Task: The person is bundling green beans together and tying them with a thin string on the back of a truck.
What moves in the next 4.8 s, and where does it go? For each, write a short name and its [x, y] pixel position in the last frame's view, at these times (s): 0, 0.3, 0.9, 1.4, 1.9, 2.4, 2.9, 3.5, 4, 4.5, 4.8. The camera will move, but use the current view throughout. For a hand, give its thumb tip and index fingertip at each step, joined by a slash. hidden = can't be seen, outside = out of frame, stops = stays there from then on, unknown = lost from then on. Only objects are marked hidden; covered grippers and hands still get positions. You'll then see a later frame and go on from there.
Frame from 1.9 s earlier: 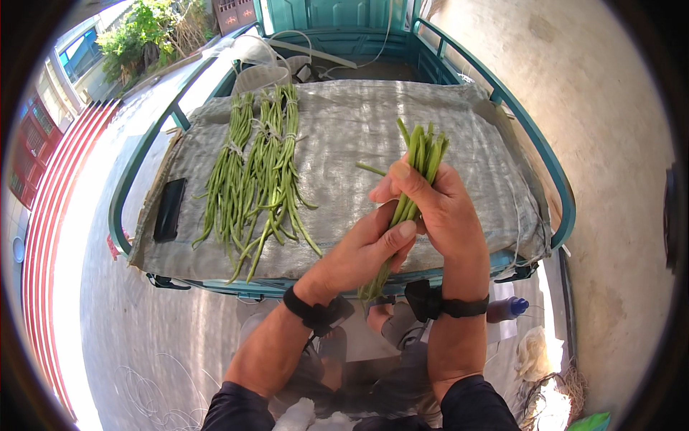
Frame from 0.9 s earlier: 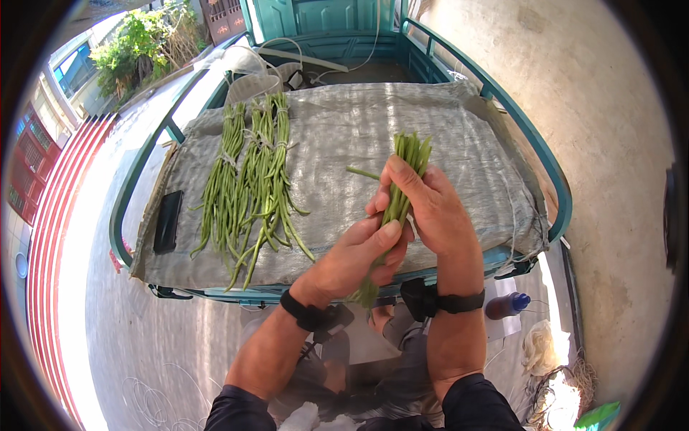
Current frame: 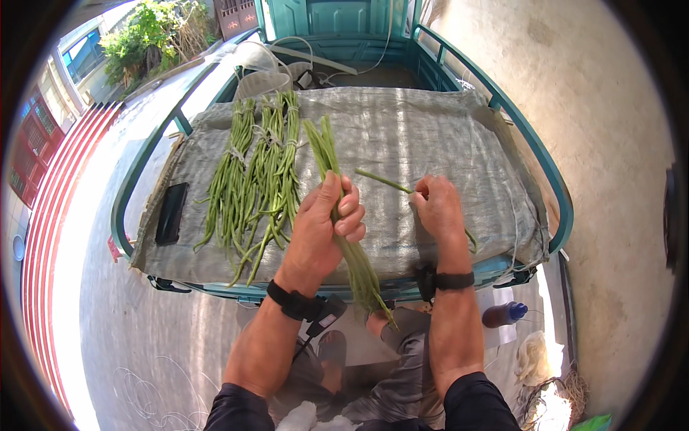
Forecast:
bunch of long green beans: [340, 213] [352, 215] [329, 213] [303, 211] [279, 218] [267, 227] [282, 226] [296, 227] [290, 228] [304, 222] [321, 219]
single long green bean: [412, 193] [413, 195] [401, 197] [378, 195] [327, 220] [315, 221] [327, 219] [334, 213] [324, 185] [337, 181] [369, 176]
left hand: [326, 170]/[349, 182] [338, 168]/[358, 180] [315, 171]/[341, 186] [282, 171]/[312, 182] [259, 176]/[293, 187] [249, 189]/[277, 204] [262, 190]/[297, 200] [283, 196]/[320, 199] [283, 187]/[305, 201] [299, 185]/[324, 200] [326, 194]/[350, 208]
right hand: [415, 190]/[422, 188] [416, 190]/[420, 186] [392, 189]/[402, 191] [350, 168]/[360, 180] [282, 205]/[292, 211] [263, 213]/[273, 217] [281, 211]/[288, 216] [298, 226]/[304, 215] [326, 202]/[328, 191] [343, 183]/[342, 189] [344, 176]/[348, 182]

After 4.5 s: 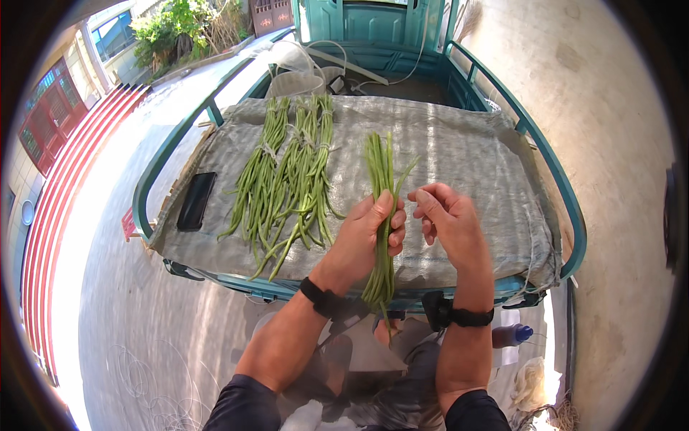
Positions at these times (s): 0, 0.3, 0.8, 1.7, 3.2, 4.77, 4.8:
bunch of long green beans: [383, 221] [405, 219] [413, 220] [431, 221] [444, 230] [398, 223] [400, 222]
single long green bean: [397, 190] [433, 187] [442, 190] hidden hidden hidden hidden
left hand: [386, 187]/[402, 204] [416, 198]/[426, 214] [427, 207]/[433, 219] [442, 217]/[451, 229] [446, 224]/[457, 243] [411, 204]/[421, 219] [412, 205]/[421, 220]
right hand: [419, 192]/[414, 197] [427, 186]/[426, 192] [436, 184]/[444, 199] [451, 181]/[462, 199] [445, 191]/[432, 200] [432, 186]/[437, 193] [427, 189]/[433, 197]

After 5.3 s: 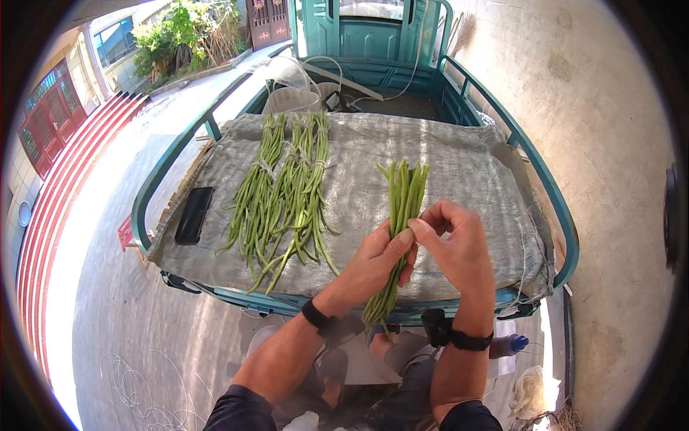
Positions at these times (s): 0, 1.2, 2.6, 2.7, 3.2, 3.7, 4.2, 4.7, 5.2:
bunch of long green beans: [397, 242] [385, 243] [398, 250] [401, 248] [400, 247] [398, 247] [406, 246] [415, 251] [410, 254]
left hand: [409, 228]/[416, 237] [399, 223]/[405, 237] [408, 230]/[422, 244] [408, 228]/[423, 240] [405, 225]/[422, 243] [408, 227]/[417, 244] [415, 232]/[422, 250] [425, 245]/[428, 265] [415, 252]/[425, 264]
right hand: [417, 219]/[423, 225] [406, 218]/[409, 222] [423, 232]/[424, 225] [418, 228]/[420, 222] [416, 220]/[423, 221] [417, 218]/[421, 223] [426, 217]/[433, 223] [421, 223]/[406, 222] [412, 221]/[406, 228]

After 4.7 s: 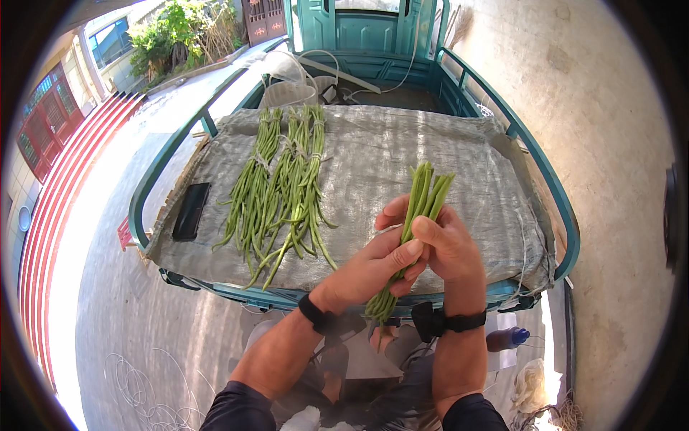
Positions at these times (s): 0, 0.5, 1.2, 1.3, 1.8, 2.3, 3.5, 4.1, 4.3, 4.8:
bunch of long green beans: [407, 242] [402, 246] [408, 239] [408, 239] [394, 239] [395, 237] [381, 244] [385, 258] [389, 260] [383, 271]
left hand: [417, 236]/[421, 257] [408, 243]/[419, 256] [419, 240]/[422, 231] [419, 238]/[422, 225] [404, 234]/[402, 221] [409, 229]/[415, 241] [389, 248]/[382, 233] [383, 271]/[395, 280] [397, 286]/[405, 288] [377, 263]/[398, 286]
right hand: [413, 212]/[398, 212] [403, 211]/[397, 218] [405, 206]/[402, 214] [403, 210]/[400, 211] [394, 214]/[393, 202] [408, 221]/[402, 203] [390, 191]/[389, 208] [388, 212]/[385, 228] [394, 217]/[392, 230] [376, 234]/[374, 240]

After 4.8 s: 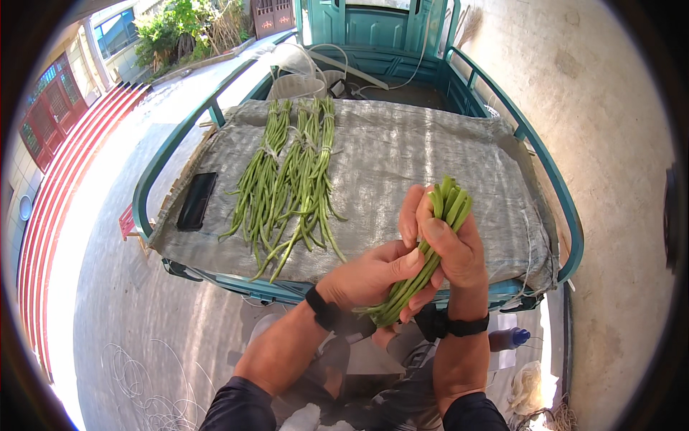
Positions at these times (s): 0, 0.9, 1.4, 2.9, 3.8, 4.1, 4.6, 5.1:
bunch of long green beans: [426, 259] [431, 238] [425, 262] [438, 250] [432, 242] [432, 242] [437, 243] [444, 240]
left hand: [423, 249]/[436, 274] [444, 243]/[433, 221] [436, 264]/[436, 267] [456, 233]/[448, 259] [452, 221]/[450, 232] [449, 221]/[450, 232] [456, 227]/[459, 223] [464, 224]/[464, 224]
right hand: [423, 220]/[419, 227] [456, 188]/[441, 204] [451, 213]/[440, 231] [459, 199]/[434, 195] [448, 209]/[454, 213] [450, 207]/[451, 211] [456, 216]/[458, 220] [471, 211]/[476, 219]

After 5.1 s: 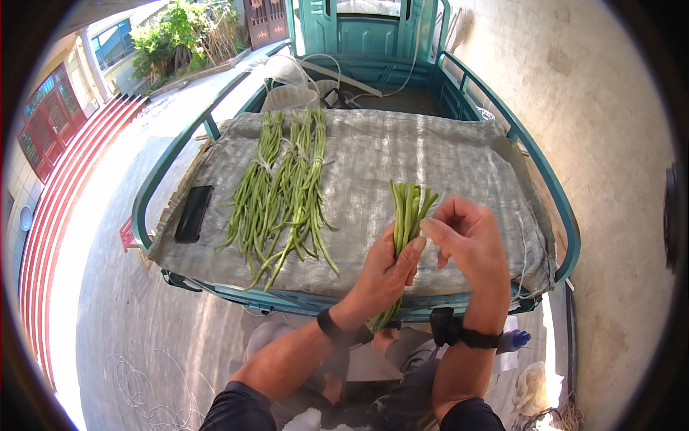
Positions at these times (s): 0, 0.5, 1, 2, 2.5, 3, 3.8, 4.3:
bunch of long green beans: [402, 250] [409, 253] [404, 253] [401, 253] [395, 254] [399, 253] [386, 254] [373, 253]
left hand: [420, 234]/[424, 234] [426, 241]/[432, 229] [422, 239]/[429, 228] [420, 237]/[424, 217] [416, 242]/[412, 225] [421, 241]/[420, 220] [405, 237]/[401, 229] [388, 242]/[378, 230]
right hand: [424, 222]/[432, 229] [431, 217]/[439, 216] [425, 216]/[435, 215] [424, 209]/[433, 213] [405, 217]/[414, 219] [412, 221]/[420, 223] [385, 225]/[404, 229] [375, 219]/[388, 226]

